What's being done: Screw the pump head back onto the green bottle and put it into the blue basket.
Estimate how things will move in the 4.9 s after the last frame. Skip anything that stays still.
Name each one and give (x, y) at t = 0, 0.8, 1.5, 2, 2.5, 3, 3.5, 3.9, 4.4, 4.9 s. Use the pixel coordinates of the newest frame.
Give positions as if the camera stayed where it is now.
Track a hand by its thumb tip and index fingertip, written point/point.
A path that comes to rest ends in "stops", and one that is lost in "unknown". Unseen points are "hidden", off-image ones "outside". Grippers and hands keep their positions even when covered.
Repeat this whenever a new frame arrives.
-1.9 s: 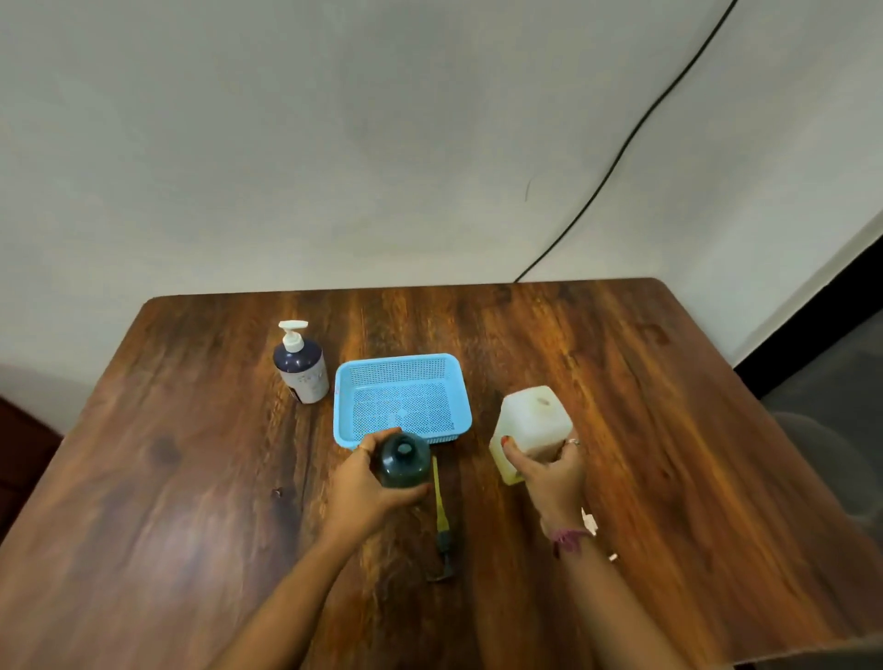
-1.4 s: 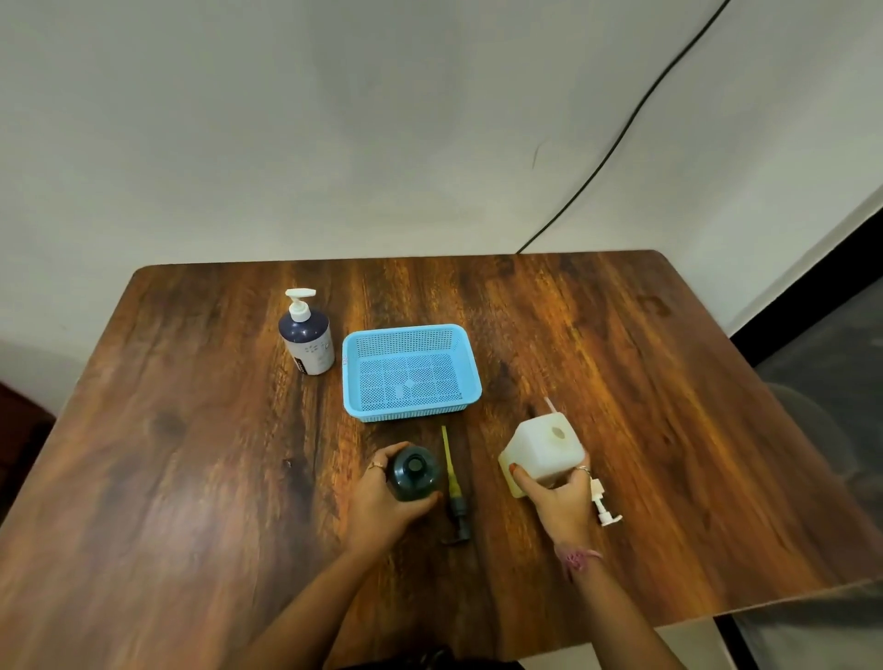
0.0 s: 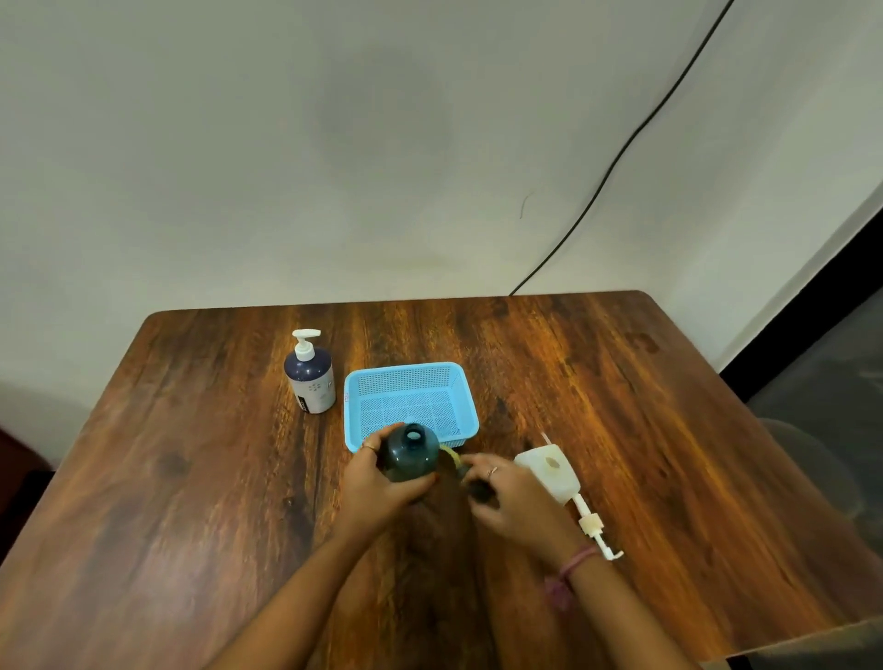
green bottle: (410, 453) (502, 272) (554, 198) (572, 186) (576, 193) (571, 196) (564, 196) (564, 198) (564, 206) (557, 212)
dark green pump head with yellow tube: (473, 483) (644, 28) (604, 59) (612, 68) (617, 78) (609, 84) (599, 86) (594, 93) (594, 107) (581, 117)
left hand: (434, 482)/(406, 430) (532, 280)/(487, 231) (592, 192)/(528, 138) (616, 174)/(544, 121) (620, 183)/(553, 132) (612, 183)/(544, 136) (605, 184)/(538, 137) (605, 188)/(538, 141) (604, 196)/(536, 154) (597, 202)/(531, 158)
right hand: (468, 496)/(458, 481) outside (620, 33)/(599, 16) (603, 54)/(607, 60) (594, 85)/(594, 79) (603, 108)/(574, 89) (593, 109)/(571, 89) (586, 125)/(565, 106) (573, 135)/(574, 111) (580, 141)/(569, 110)

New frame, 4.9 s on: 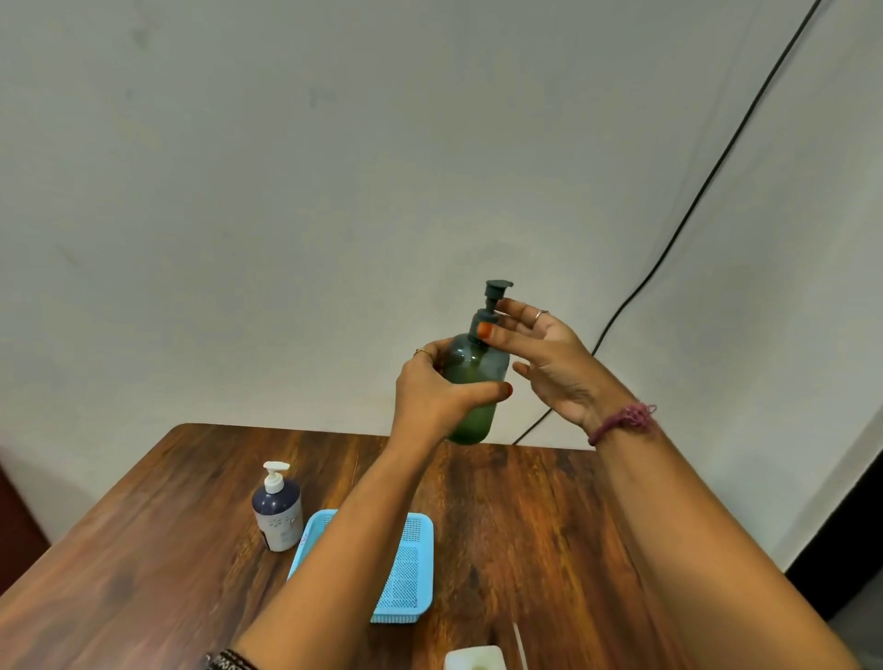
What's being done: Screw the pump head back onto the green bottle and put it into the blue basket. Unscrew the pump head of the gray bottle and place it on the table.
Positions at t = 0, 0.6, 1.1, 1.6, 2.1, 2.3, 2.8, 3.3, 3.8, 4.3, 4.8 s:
green bottle: (475, 387) (473, 393) (467, 401) (423, 414) (327, 487) (311, 527) (311, 552) (316, 543) stops
dark green pump head with yellow tube: (488, 312) (486, 317) (480, 324) (432, 350) (341, 434) (325, 481) (325, 521) stops
gray bottle with dark blue top: (277, 515) (277, 515) (277, 515) (277, 515) (277, 515) (277, 515) (277, 515) (276, 509) (266, 512) (310, 470) (428, 449)
white pump head with short tube: (275, 479) (275, 479) (275, 479) (275, 479) (275, 479) (275, 479) (275, 479) (271, 479) (262, 477) (312, 409) (443, 371)
left hand: (508, 382)/(459, 337) (507, 388)/(457, 345) (503, 397)/(451, 354) (441, 422)/(412, 369) (277, 549)/(258, 493) (208, 593)/(211, 555) (188, 600)/(191, 571) (267, 528)/(234, 490) (278, 511)/(250, 478) (327, 469)/(285, 415) (462, 441)/(413, 386)
right hand: (480, 333)/(484, 304) (465, 335)/(482, 315) (465, 344)/(466, 322) (395, 414)/(435, 371) (315, 487)/(350, 446) (302, 529)/(335, 493) (301, 558)/(340, 524) (305, 575)/(351, 527) (340, 571)/(362, 534) (360, 450)/(388, 424) (398, 382)/(419, 354)

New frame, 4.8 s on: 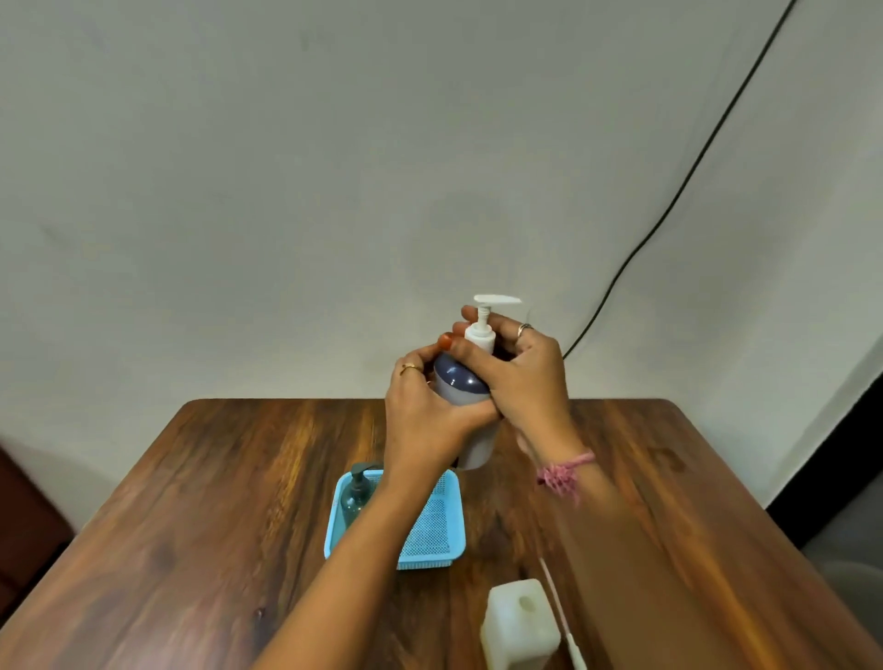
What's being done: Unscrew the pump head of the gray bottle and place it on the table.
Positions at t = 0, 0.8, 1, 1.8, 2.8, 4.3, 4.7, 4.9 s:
gray bottle with dark blue top: (466, 406) (511, 377) (510, 375) (511, 373) (504, 373) (467, 414) (418, 424) (396, 428)
white pump head with short tube: (480, 329) (528, 286) (524, 284) (520, 287) (514, 287) (546, 232) (495, 221) (479, 241)
left hand: (508, 396)/(450, 346) (558, 365)/(492, 312) (561, 359)/(492, 310) (555, 359)/(482, 308) (558, 360)/(484, 312) (515, 412)/(442, 360) (452, 424)/(389, 370) (427, 430)/(368, 373)
right hand: (442, 342)/(457, 313) (509, 294)/(501, 270) (502, 296)/(524, 276) (535, 283)/(541, 259) (524, 296)/(528, 260) (532, 241)/(551, 216) (483, 226)/(501, 206) (464, 246)/(484, 225)

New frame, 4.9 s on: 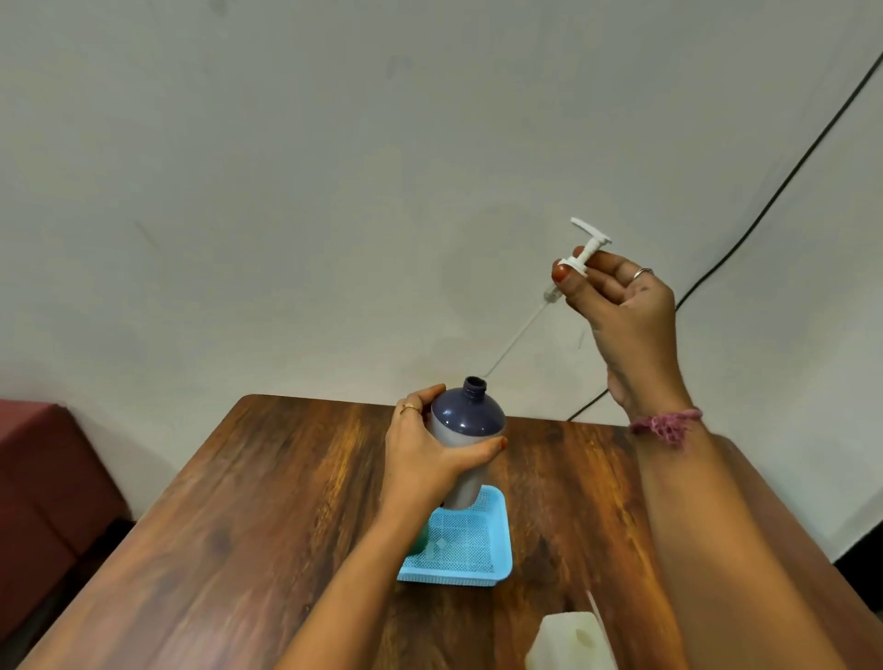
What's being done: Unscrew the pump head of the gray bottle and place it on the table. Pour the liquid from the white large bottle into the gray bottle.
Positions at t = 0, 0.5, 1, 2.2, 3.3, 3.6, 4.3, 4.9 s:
large white bottle: (570, 644) (570, 644) (570, 644) (569, 657) (675, 297) (688, 259) (701, 232) (707, 227)
gray bottle with dark blue top: (465, 442) (385, 523) (376, 615) (409, 587) (576, 357) (603, 337) (605, 328) (605, 328)
white pump head with short tube: (573, 267) (516, 466) outside outside outside hidden hidden hidden
left hand: (502, 448)/(444, 386) (416, 540)/(374, 471) (400, 665)/(376, 568) (433, 632)/(405, 544) (618, 348)/(560, 289) (660, 322)/(592, 267) (657, 313)/(589, 255) (662, 316)/(585, 256)
right hand: (560, 271)/(576, 251) (508, 472)/(533, 446) outside (538, 653)/(593, 669) (646, 323)/(693, 257) (663, 294)/(698, 216) (688, 266)/(699, 181) (690, 259)/(699, 176)

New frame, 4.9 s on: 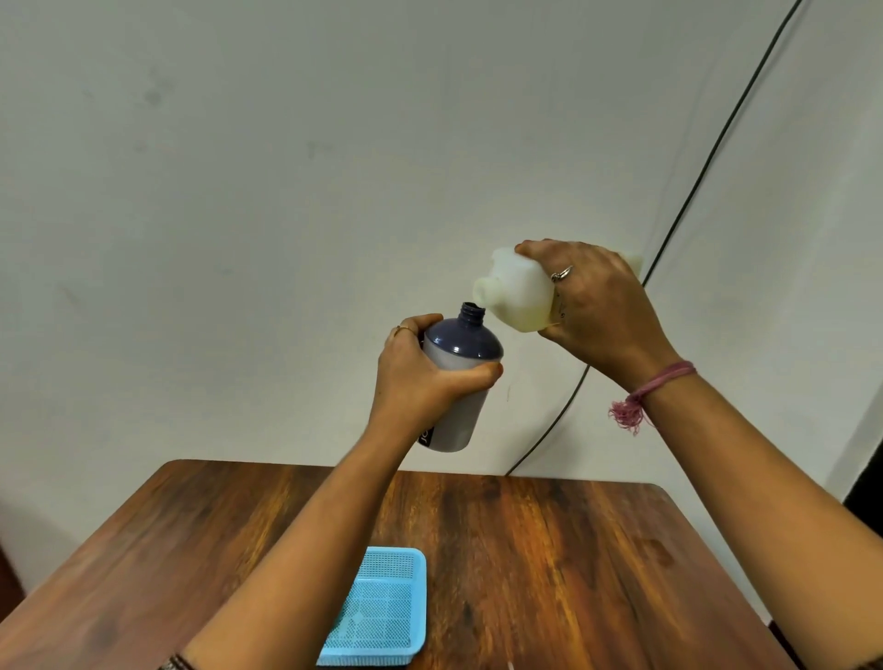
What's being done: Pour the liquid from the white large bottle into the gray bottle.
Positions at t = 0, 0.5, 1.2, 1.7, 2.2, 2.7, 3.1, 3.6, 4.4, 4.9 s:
large white bottle: (546, 290) (549, 289) (553, 288) (554, 287) (557, 287) (556, 286) (556, 285) (558, 284) stops
left hand: (500, 369)/(443, 317) (502, 370)/(444, 317) (503, 369)/(448, 315) (508, 369)/(450, 315) (511, 372)/(453, 318) (510, 372)/(452, 319) (512, 371)/(452, 318) (513, 371)/(454, 318) stops

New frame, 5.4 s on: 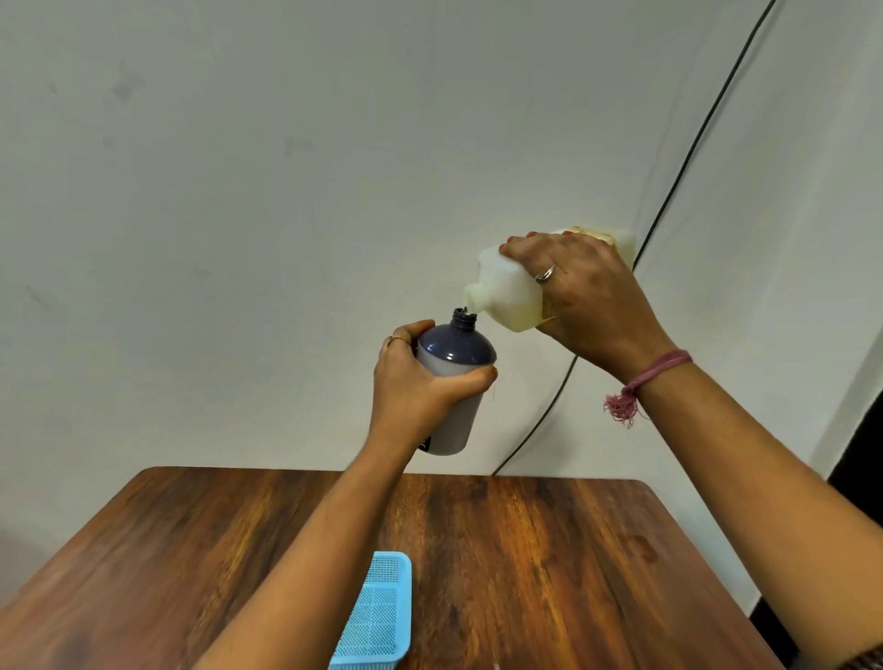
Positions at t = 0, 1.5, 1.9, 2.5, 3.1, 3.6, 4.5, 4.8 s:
large white bottle: (542, 279) (539, 275) (540, 273) (541, 267) (540, 266) (540, 261) (542, 251) (540, 248)
right hand: (532, 307)/(510, 246) (531, 297)/(504, 245) (531, 294)/(505, 243) (531, 290)/(502, 241) (532, 287)/(502, 241) (531, 278)/(498, 238) (532, 259)/(488, 240) (533, 261)/(487, 239)

